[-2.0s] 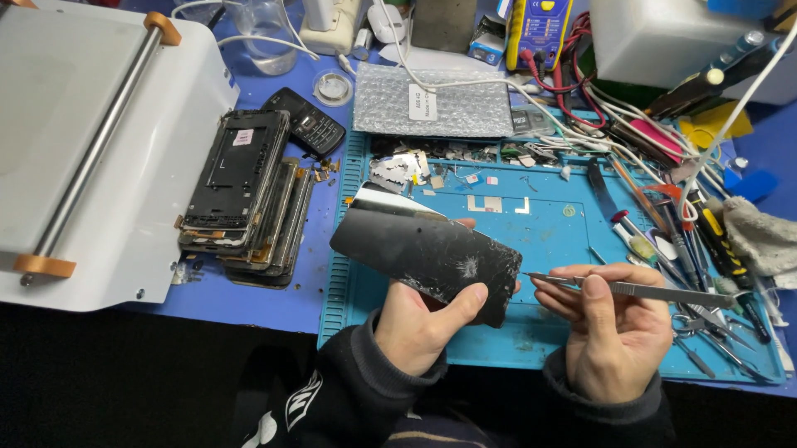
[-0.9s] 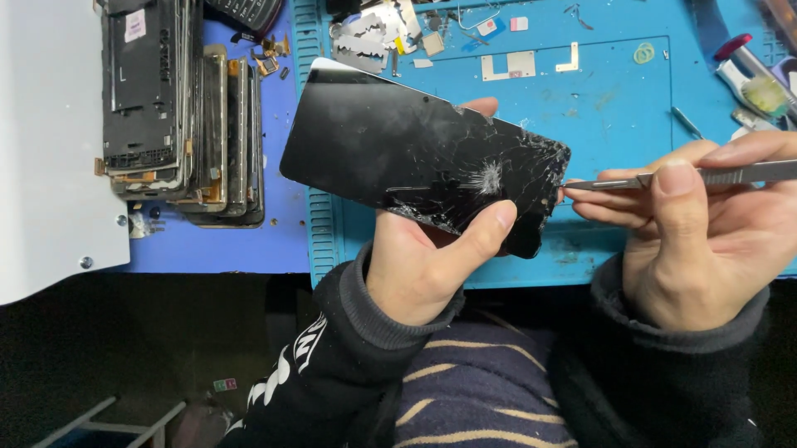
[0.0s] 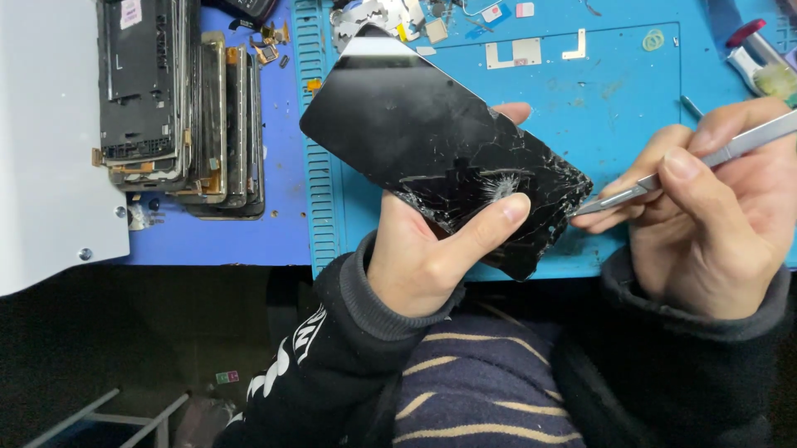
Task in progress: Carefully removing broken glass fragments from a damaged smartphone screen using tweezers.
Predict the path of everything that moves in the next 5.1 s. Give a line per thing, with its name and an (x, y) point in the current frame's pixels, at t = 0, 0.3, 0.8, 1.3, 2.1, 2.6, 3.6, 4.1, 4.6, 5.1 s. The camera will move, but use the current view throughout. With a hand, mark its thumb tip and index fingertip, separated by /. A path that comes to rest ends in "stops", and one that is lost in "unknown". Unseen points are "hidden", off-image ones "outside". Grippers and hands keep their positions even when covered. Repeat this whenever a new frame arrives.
cracked black smartphone screen: (446, 152) (448, 152) (449, 150) (448, 155) (451, 161) (448, 159) (438, 153) (420, 136) (402, 131) (374, 144)
slim metal scalpel: (701, 162) (698, 157) (696, 150) (690, 149) (686, 136) (672, 147) (702, 144) (710, 167) (667, 335) (753, 169)
left hand: (518, 208)/(507, 135) (521, 211)/(511, 141) (521, 203)/(510, 143) (520, 206)/(511, 133) (523, 204)/(514, 104) (516, 201)/(501, 128) (505, 197)/(507, 158) (515, 194)/(466, 107) (505, 181)/(445, 102) (474, 169)/(411, 86)
right hand: (685, 158)/(704, 157) (677, 151)/(693, 138) (662, 152)/(673, 148) (650, 161)/(659, 159) (686, 132)/(680, 106) (662, 147)/(663, 125) (709, 154)/(664, 187) (717, 171)/(670, 193) (598, 272)/(607, 241) (721, 162)/(722, 153)

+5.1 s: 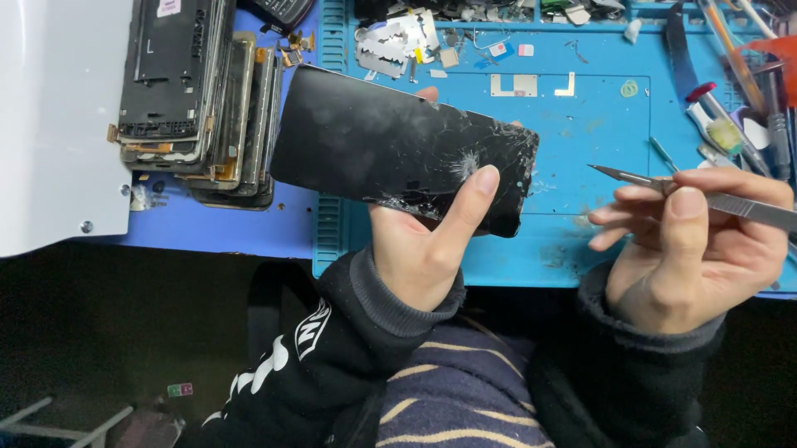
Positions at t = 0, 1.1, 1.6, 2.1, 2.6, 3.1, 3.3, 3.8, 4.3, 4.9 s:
slim metal scalpel: (707, 199) (671, 223) (673, 263) (702, 223) (687, 216) (622, 235) (574, 255) (579, 242) (692, 265) (688, 235)
left hand: (490, 180)/(440, 106) (504, 188)/(461, 109) (505, 190)/(463, 109) (500, 183)/(456, 105) (474, 170)/(432, 85) (471, 167)/(425, 84) (471, 165)/(429, 82) (471, 167)/(429, 85) (475, 174)/(438, 90) (481, 175)/(443, 91)
right hand: (684, 191)/(683, 186) (638, 212)/(639, 204) (610, 220)/(620, 225) (680, 209)/(674, 207) (640, 186)/(654, 184) (549, 197)/(558, 189) (522, 214)/(532, 197) (524, 218)/(523, 181) (639, 224)/(582, 174) (640, 193)/(600, 171)

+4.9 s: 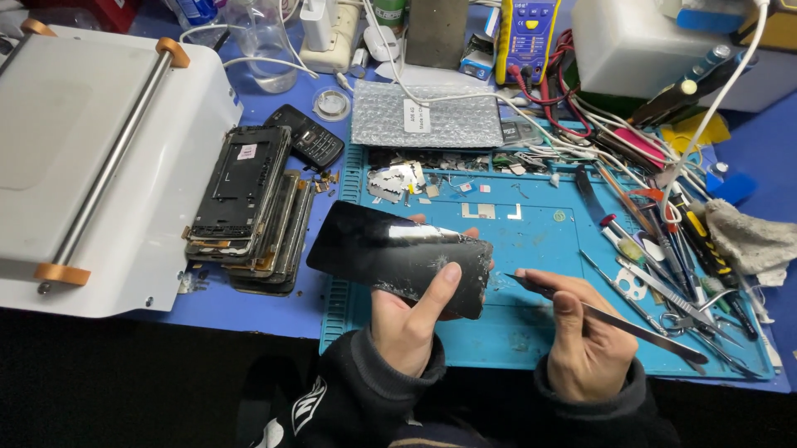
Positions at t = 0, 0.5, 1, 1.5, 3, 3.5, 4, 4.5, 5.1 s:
cracked black smartphone screen: (400, 258) (402, 254) (408, 261) (419, 268) (419, 268) (408, 260) (406, 260) (413, 260) (414, 261)
slim metal scalpel: (604, 317) (619, 314) (621, 305) (611, 298) (585, 301) (590, 301) (602, 304) (591, 304) (594, 304)
left hand: (453, 270)/(427, 215) (457, 269)/(432, 215) (464, 282)/(440, 225) (474, 299)/(452, 244) (469, 301)/(454, 254) (457, 281)/(446, 242) (459, 284)/(446, 241) (467, 288)/(449, 242) (469, 291)/(457, 251)
right hand: (564, 285)/(540, 272) (584, 289)/(551, 277) (624, 302)/(588, 283) (611, 303)/(598, 304) (554, 298)/(571, 297) (554, 301)/(571, 301) (568, 294)/(577, 299) (554, 296)/(575, 303) (560, 294)/(585, 301)

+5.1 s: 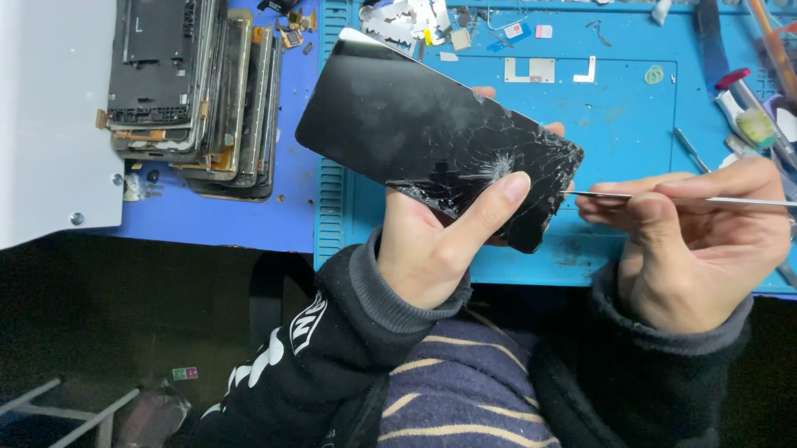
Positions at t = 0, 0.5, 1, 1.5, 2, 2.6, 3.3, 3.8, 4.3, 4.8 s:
cracked black smartphone screen: (437, 139) (429, 140) (430, 135) (454, 150) (409, 138) (411, 136) (435, 143) stops
slim metal scalpel: (705, 199) (719, 198) (758, 217) (655, 217) (631, 208) (671, 218) (752, 210) (722, 196) (696, 194) (693, 192)
left hand: (520, 184)/(505, 122) (510, 174)/(512, 127) (527, 182)/(507, 111) (548, 195)/(536, 103) (499, 159)/(461, 65) (505, 160)/(468, 65) (514, 173)/(507, 100) (520, 185)/(482, 88) (522, 192)/(509, 124) (521, 191)/(509, 120)
right hand: (654, 184)/(686, 192) (660, 183)/(688, 189) (703, 196)/(698, 199) (567, 198)/(582, 187) (553, 193)/(565, 184) (611, 183)/(598, 177) (755, 175)/(698, 137) (691, 170)/(685, 166) (668, 178)/(682, 178) (662, 177)/(679, 177)

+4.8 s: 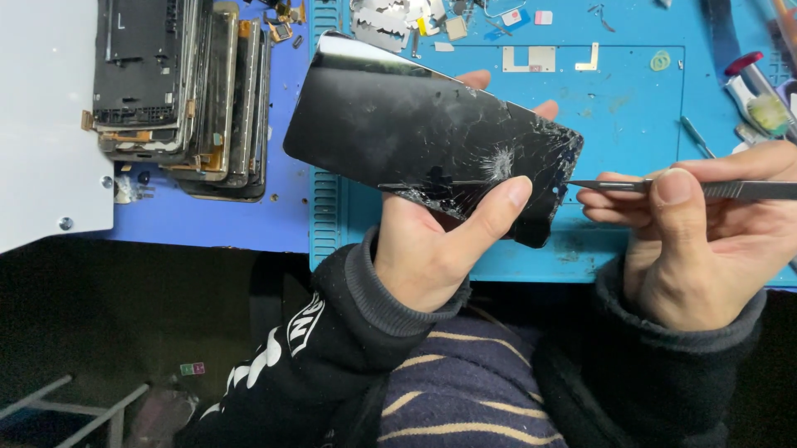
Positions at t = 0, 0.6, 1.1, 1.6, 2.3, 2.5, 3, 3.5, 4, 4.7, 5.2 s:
cracked black smartphone screen: (431, 139) (432, 139) (449, 146) (456, 151) (434, 143) (431, 145) (436, 134) (435, 133) (416, 140) stops
slim metal scalpel: (707, 189) (698, 179) (699, 173) (693, 181) (728, 192) (728, 199) (713, 186) (739, 227) (659, 360) (660, 320) (665, 313)
left hand: (522, 192)/(509, 115) (526, 201)/(534, 146) (526, 196)/(505, 112) (518, 192)/(504, 115) (516, 184)/(485, 94) (514, 183)/(490, 107) (526, 189)/(496, 95) (524, 186)/(490, 97) (512, 179)/(474, 105) (501, 177)/(456, 83) (502, 178)/(454, 82)
right hand: (674, 173)/(692, 172) (657, 172)/(688, 171) (652, 172)/(675, 167) (669, 182)/(679, 180) (688, 181)/(710, 183) (691, 189)/(716, 182) (680, 175)/(702, 178) (669, 202)/(694, 206) (577, 270)/(622, 268) (594, 247)/(630, 251) (608, 240)/(648, 256)

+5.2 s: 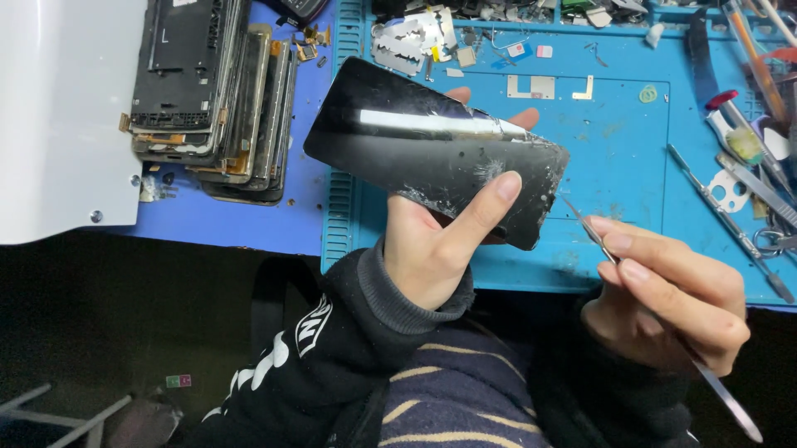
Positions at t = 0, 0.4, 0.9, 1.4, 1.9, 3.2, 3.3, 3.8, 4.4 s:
cracked black smartphone screen: (435, 153) (436, 153) (435, 147) (432, 151) (429, 153) (436, 153) (438, 153) (447, 162) (463, 153)
slim metal scalpel: (656, 311) (637, 309) (675, 304) (624, 236) (573, 247) (734, 237) (713, 248) (741, 209) (697, 202)
left hand: (512, 183)/(471, 100) (510, 181)/(472, 99) (517, 182)/(477, 99) (510, 173)/(462, 78) (505, 174)/(460, 84) (515, 178)/(470, 81) (515, 178)/(473, 83) (524, 193)/(494, 103) (540, 197)/(525, 134)
right hand: (604, 246)/(640, 259) (593, 243)/(622, 257) (615, 239)/(659, 256) (569, 205)/(583, 188) (537, 217)/(534, 195) (646, 205)/(621, 194) (641, 203)/(626, 184) (670, 192)/(697, 190) (673, 191)/(704, 191)

